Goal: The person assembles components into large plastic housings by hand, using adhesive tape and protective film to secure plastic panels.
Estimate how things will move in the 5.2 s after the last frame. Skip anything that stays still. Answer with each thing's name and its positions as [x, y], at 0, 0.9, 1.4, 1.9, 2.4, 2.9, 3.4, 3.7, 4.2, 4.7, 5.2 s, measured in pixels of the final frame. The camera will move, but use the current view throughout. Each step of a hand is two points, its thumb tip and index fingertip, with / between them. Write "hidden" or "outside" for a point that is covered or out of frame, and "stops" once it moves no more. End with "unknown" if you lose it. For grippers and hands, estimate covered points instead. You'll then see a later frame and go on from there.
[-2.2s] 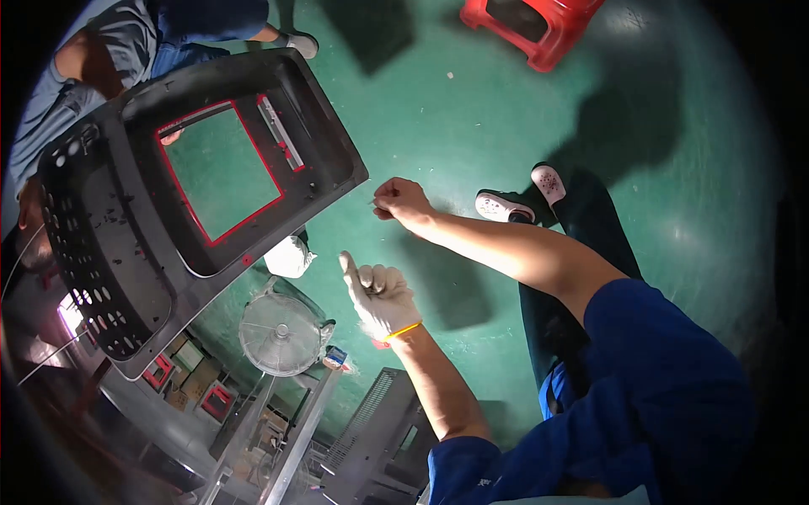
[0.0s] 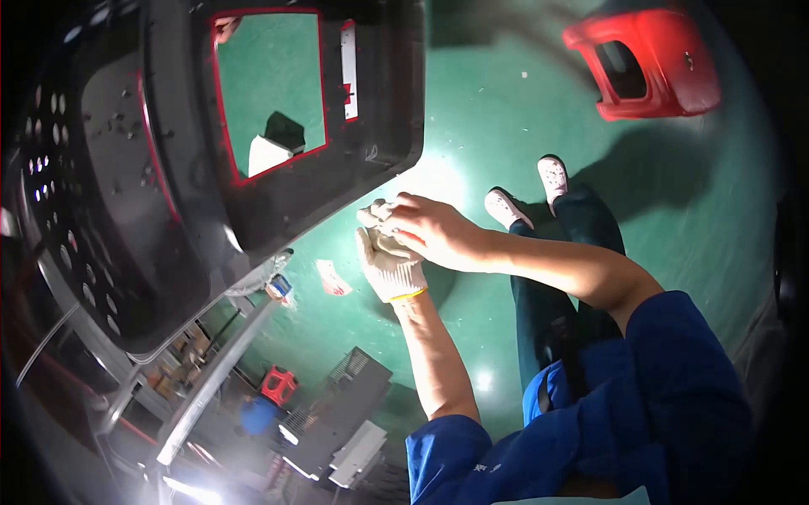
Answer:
large gray plastic housing with red tape: [209, 151] [209, 151] [209, 151] [209, 151] [223, 175] [223, 207] [221, 197] [219, 198] [218, 185] [207, 180] [210, 170]
left hand: [356, 230]/[368, 211] [371, 257]/[379, 241] [369, 264]/[384, 238] [342, 283]/[359, 280] [282, 264]/[295, 285] [288, 271]/[306, 290] [293, 263]/[303, 280] [295, 263]/[304, 281] [305, 258]/[310, 257] [322, 260]/[333, 238] [312, 291]/[310, 277]
right hand: [398, 239]/[392, 229] [406, 264]/[391, 247] [374, 274]/[380, 272] [364, 270]/[370, 266] [320, 270]/[314, 265] [311, 269]/[306, 263] [312, 255]/[306, 254] [310, 257]/[305, 255] [305, 278]/[298, 268] [226, 275]/[205, 267] [229, 279]/[206, 263]

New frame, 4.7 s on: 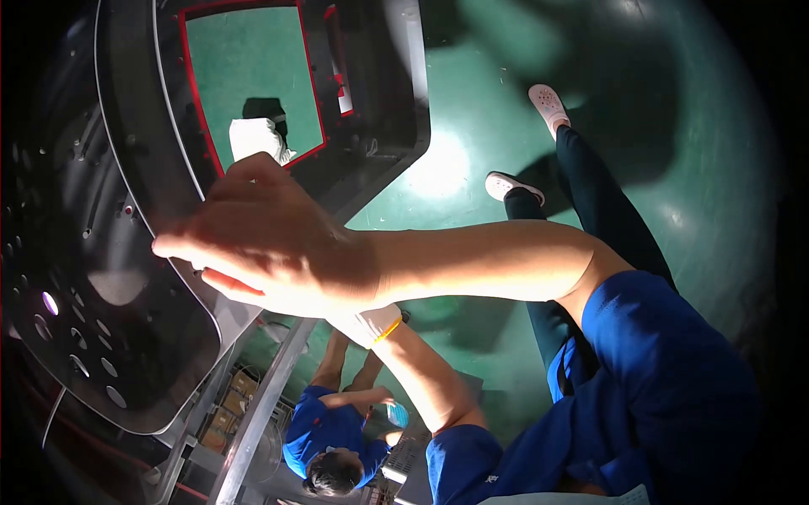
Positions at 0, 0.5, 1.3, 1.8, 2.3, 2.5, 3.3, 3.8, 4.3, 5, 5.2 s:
large gray plastic housing with red tape: [171, 158] [182, 158] [185, 186] [218, 214] [226, 271] [207, 290] [175, 338] [185, 264] [175, 251] stops
left hand: [347, 244]/[355, 212] [345, 289]/[339, 275] [317, 281]/[314, 263] [334, 294]/[334, 266] [352, 341]/[353, 319] [353, 367]/[354, 341] [387, 379]/[389, 357] [387, 327]/[398, 307] [424, 196]/[437, 176] [389, 60]/[417, 36] [376, 74]/[414, 59]
right hand: [203, 268]/[159, 250] [209, 273]/[163, 248] [223, 281]/[175, 266] [361, 290]/[347, 281] [320, 447]/[304, 443] [287, 460]/[246, 446] [270, 471]/[241, 468] unknown

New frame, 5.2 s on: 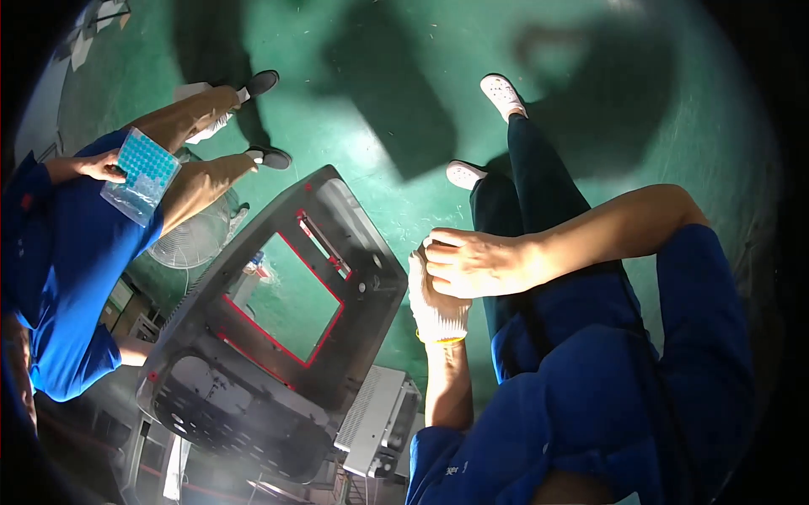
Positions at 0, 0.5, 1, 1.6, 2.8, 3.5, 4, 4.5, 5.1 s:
large gray plastic housing with red tape: [272, 335] [272, 335] [272, 335] [272, 335] [242, 385] [236, 373] [241, 368] [256, 374] [257, 378]
left hand: [410, 258]/[432, 246] [414, 268]/[432, 246] [444, 262]/[458, 247] [370, 262]/[398, 213] [253, 391]/[278, 376] [255, 376]/[282, 376] [262, 376]/[286, 377] [272, 373]/[298, 373] [275, 375]/[295, 371]
right hand: [459, 279]/[449, 275] [446, 283]/[435, 276] [472, 270]/[462, 263] [444, 257]/[437, 249] [210, 356]/[207, 351] [226, 358]/[222, 355] [219, 354]/[208, 356] [177, 375]/[174, 374] [186, 380]/[185, 375]

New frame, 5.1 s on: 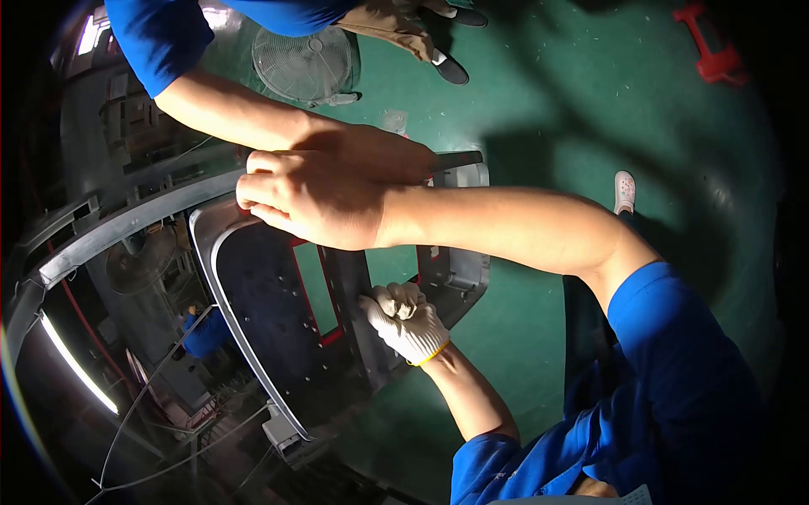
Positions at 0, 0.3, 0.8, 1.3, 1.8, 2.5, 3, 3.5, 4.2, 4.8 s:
large gray plastic housing with red tape: [344, 290] [343, 290] [342, 289] [332, 287] [349, 271] [369, 263] [323, 268] [346, 264] [341, 271] [342, 273]
left hand: [355, 300]/[391, 313] [357, 300]/[390, 314] [351, 287]/[380, 309] [374, 285]/[367, 271] [380, 285]/[368, 267] [440, 234]/[440, 255] [415, 241]/[407, 247] [438, 233]/[433, 250] [438, 232]/[435, 253] [439, 242]/[438, 259]
right hand: [256, 213]/[261, 206] [250, 213]/[263, 206] [233, 214]/[241, 201] [382, 293]/[379, 288] [352, 312]/[358, 292] [528, 265]/[528, 262] [529, 260]/[527, 260] [453, 268]/[452, 267] [446, 278]/[450, 275] [448, 283]/[450, 280]

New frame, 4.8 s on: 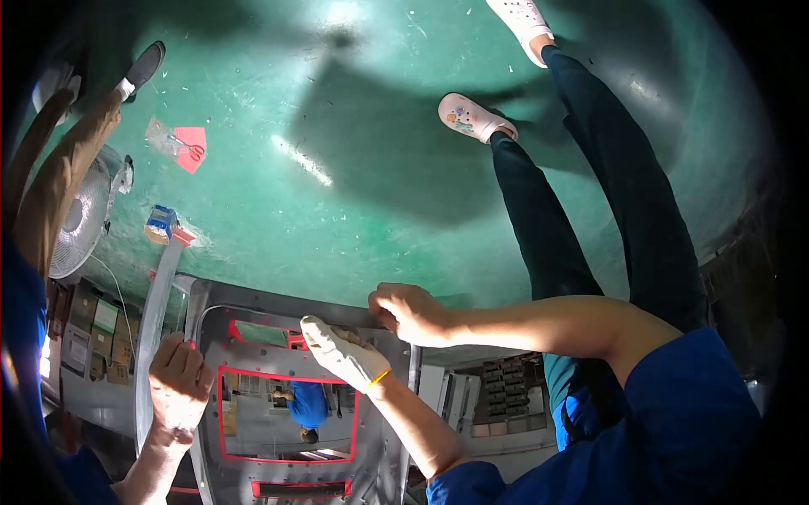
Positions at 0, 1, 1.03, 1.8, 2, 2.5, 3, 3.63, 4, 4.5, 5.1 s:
large gray plastic housing with red tape: [288, 410] [322, 430] [322, 429] [326, 432] [322, 429] [328, 429] [327, 426] [314, 433] [323, 449] [329, 467] [329, 467]
small white masking plug: hidden hidden hidden [380, 390] [371, 387] [375, 366] [374, 358] [381, 363] [381, 363] hidden hidden
left hand: [308, 324]/[333, 340] [338, 316]/[333, 310] [337, 317]/[333, 310] [420, 374]/[439, 371] [418, 382]/[436, 387] [412, 385]/[432, 395] [413, 384]/[430, 393] [417, 380]/[433, 382] [426, 372]/[440, 374] [450, 345]/[451, 314] [461, 297]/[461, 280]
right hand: [384, 321]/[381, 317] [480, 241]/[482, 244] [487, 239]/[490, 242] [405, 361]/[403, 361] [384, 368]/[381, 366] [386, 345]/[384, 344] [382, 337]/[383, 338] [386, 343]/[392, 340] [380, 344]/[383, 337] [481, 360]/[464, 361] [499, 305]/[490, 303]

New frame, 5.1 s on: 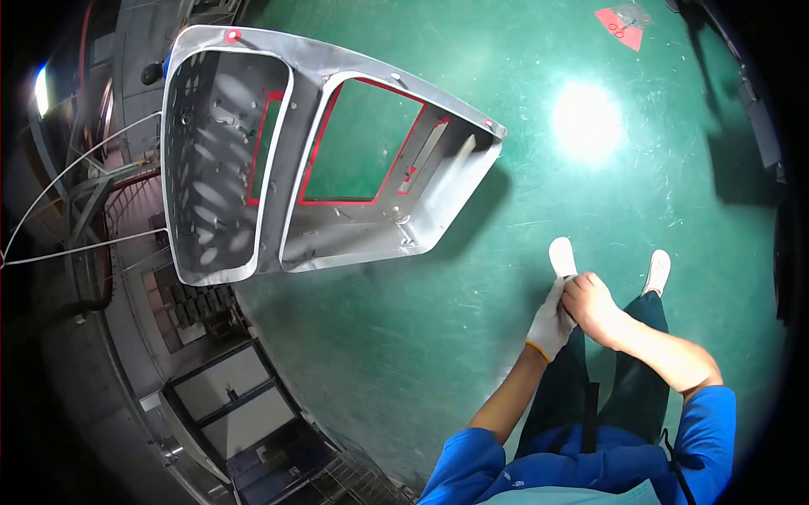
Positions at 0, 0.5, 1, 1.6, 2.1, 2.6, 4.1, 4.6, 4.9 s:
left hand: [560, 283]/[575, 282] [583, 344]/[592, 327] [585, 379]/[593, 363] [681, 318]/[684, 297] [715, 305]/[712, 299] unknown
right hand: [568, 310]/[568, 305] [595, 347]/[599, 345] [632, 400]/[632, 392] [737, 420]/[737, 415] unknown

